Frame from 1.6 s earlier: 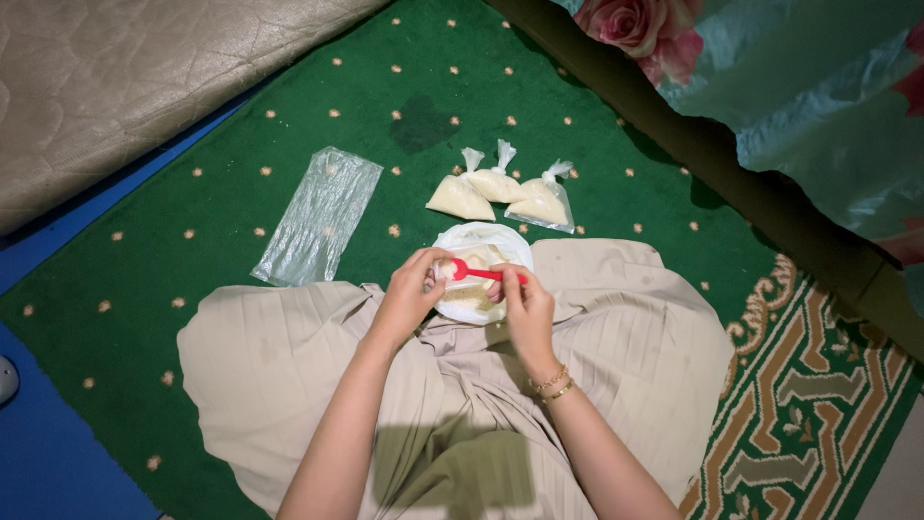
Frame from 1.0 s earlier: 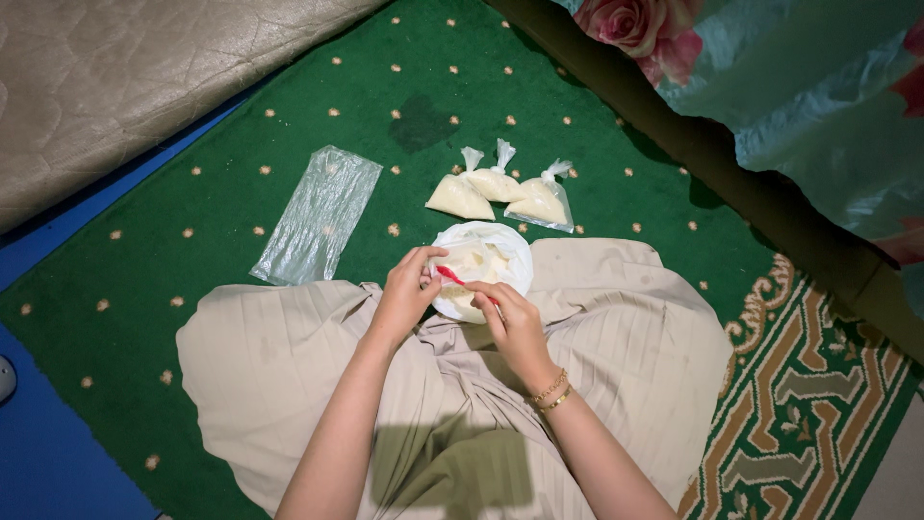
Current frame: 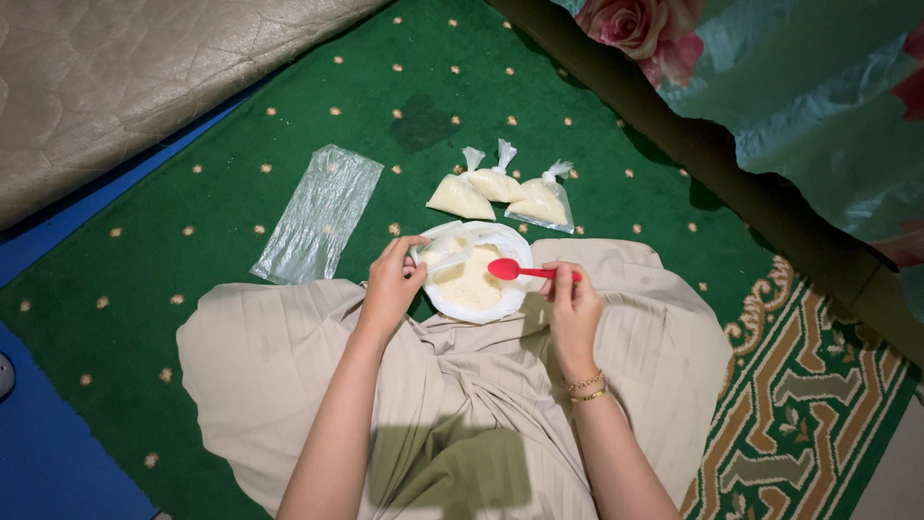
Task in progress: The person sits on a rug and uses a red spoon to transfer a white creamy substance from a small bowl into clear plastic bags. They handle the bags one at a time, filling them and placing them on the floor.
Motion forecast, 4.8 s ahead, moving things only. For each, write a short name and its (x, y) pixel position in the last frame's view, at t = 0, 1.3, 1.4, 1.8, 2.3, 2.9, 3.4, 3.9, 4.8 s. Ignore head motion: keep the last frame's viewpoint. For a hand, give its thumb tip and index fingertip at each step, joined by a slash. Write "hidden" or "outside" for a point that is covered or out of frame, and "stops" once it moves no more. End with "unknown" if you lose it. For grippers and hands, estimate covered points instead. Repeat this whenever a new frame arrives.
red plastic spoon: (530, 272) (532, 267) (530, 265) (503, 264) (472, 276) (477, 274) (526, 268) (526, 284) (526, 277)
right hand: (563, 268)/(545, 269) (578, 262)/(555, 266) (578, 262)/(555, 265) (538, 262)/(522, 262) (491, 297)/(483, 284) (491, 291)/(485, 279) (569, 270)/(552, 269) (542, 273)/(537, 278) (569, 266)/(549, 272)

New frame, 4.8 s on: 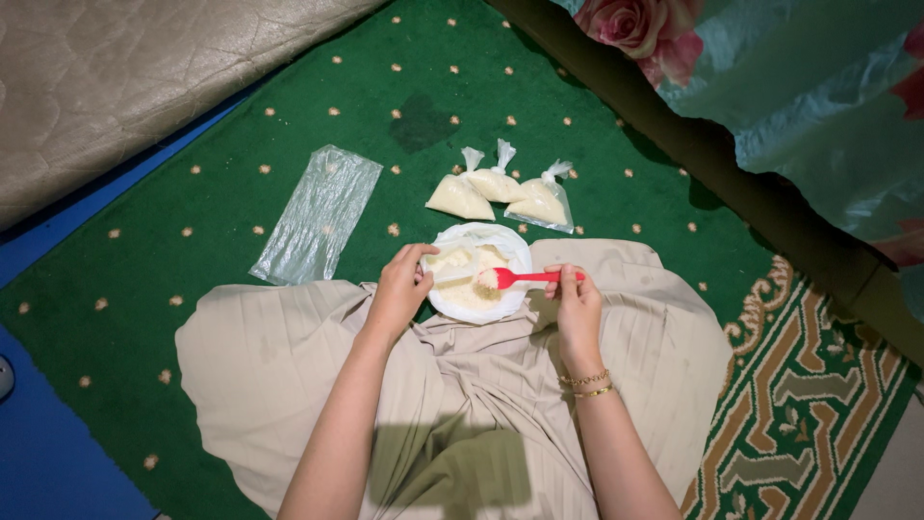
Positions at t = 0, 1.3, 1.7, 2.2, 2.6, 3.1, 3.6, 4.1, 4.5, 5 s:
red plastic spoon: (525, 277) (466, 280) (475, 274) (508, 268) (531, 278) (510, 281) (519, 282) (515, 273) (482, 270) (474, 272)
right hand: (568, 266)/(548, 272) (485, 303)/(478, 290) (490, 292)/(485, 280) (545, 272)/(530, 269) (564, 271)/(548, 275) (529, 275)/(522, 277) (555, 269)/(538, 276) (554, 266)/(535, 270) (509, 269)/(497, 268) (490, 287)/(485, 276)

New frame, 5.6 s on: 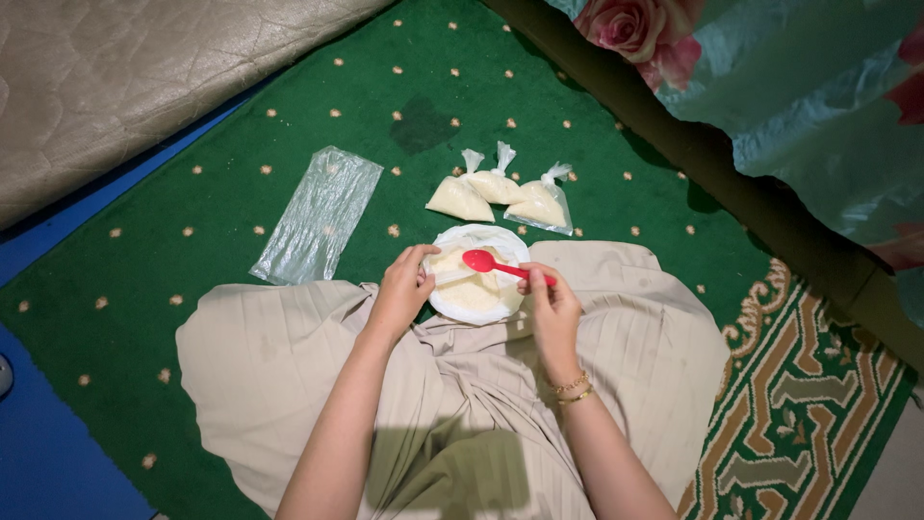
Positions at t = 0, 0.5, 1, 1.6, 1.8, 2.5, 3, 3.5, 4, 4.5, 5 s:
red plastic spoon: (504, 267) (521, 278) (511, 276) (525, 278) (523, 276) (467, 276) (461, 280) (477, 275) (525, 279) (513, 289) (518, 287)
right hand: (535, 271)/(523, 268) (544, 274)/(538, 275) (533, 269)/(523, 272) (563, 269)/(546, 273) (563, 268)/(545, 271) (494, 275)/(480, 273) (481, 290)/(473, 282) (504, 280)/(494, 274) (558, 273)/(542, 275) (531, 281)/(523, 285) (553, 274)/(536, 282)

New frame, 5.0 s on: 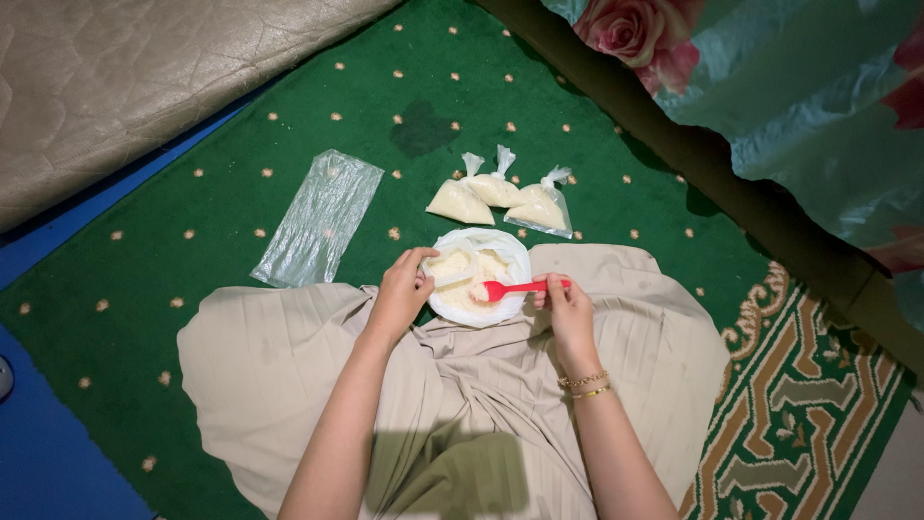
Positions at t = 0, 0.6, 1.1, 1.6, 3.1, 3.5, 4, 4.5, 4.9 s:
red plastic spoon: (518, 287) (510, 274) (469, 278) (470, 276) (514, 281) (513, 284) (522, 282) (503, 271) (476, 270)
right hand: (553, 275)/(537, 282) (548, 267)/(530, 271) (497, 277)/(484, 274) (491, 286)/(484, 279) (532, 276)/(526, 277) (539, 273)/(525, 278) (558, 271)/(541, 278) (537, 264)/(521, 266) (498, 279)/(490, 275)

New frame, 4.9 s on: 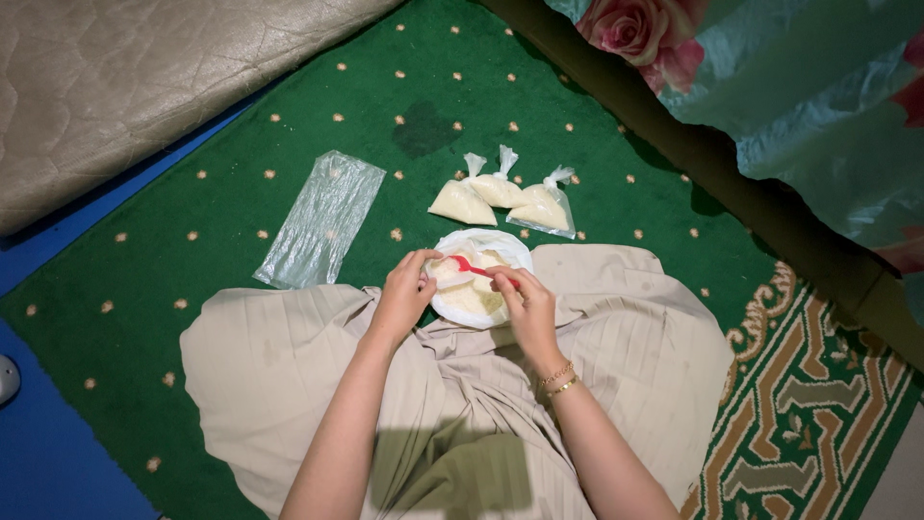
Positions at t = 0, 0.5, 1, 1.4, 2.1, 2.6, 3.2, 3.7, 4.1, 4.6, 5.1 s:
red plastic spoon: (476, 270) (483, 270) (507, 267) (522, 282) (509, 288) (520, 282) (490, 271) (458, 280) (460, 282) (489, 274) (520, 284)
right hand: (499, 279)/(491, 275) (512, 271)/(499, 267) (540, 269)/(527, 266) (549, 272)/(537, 277) (534, 274)/(520, 283) (558, 268)/(540, 276) (523, 266)/(507, 269) (478, 289)/(469, 282) (481, 286)/(471, 282) (526, 273)/(510, 272) (545, 276)/(535, 280)

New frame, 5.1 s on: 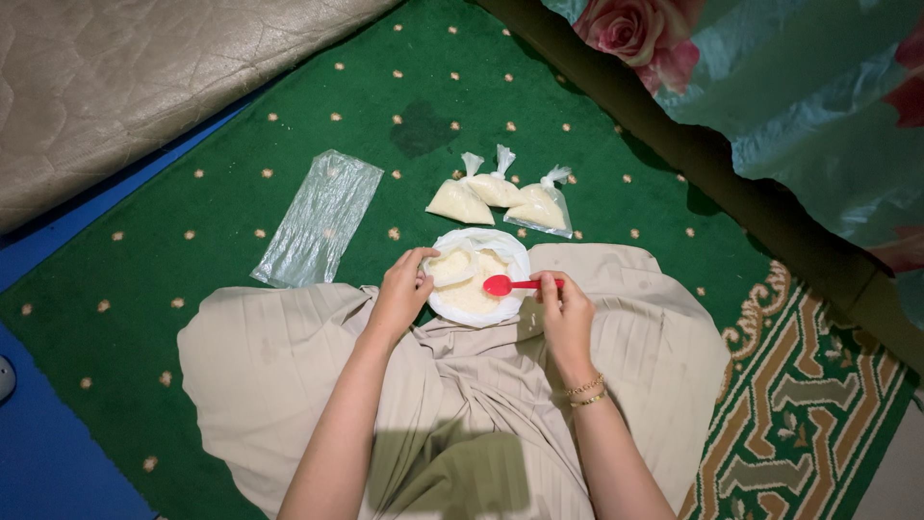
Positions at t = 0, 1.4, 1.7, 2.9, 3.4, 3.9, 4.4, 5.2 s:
red plastic spoon: (520, 285) (517, 273) (498, 270) (476, 270) (489, 270) (519, 286) (506, 287) (515, 278)
right hand: (545, 276)/(534, 280) (558, 265)/(538, 270) (531, 265)/(516, 267) (496, 281)/(489, 274) (516, 278)/(507, 272) (538, 279)/(534, 280) (526, 280)/(517, 284) (554, 267)/(536, 274)

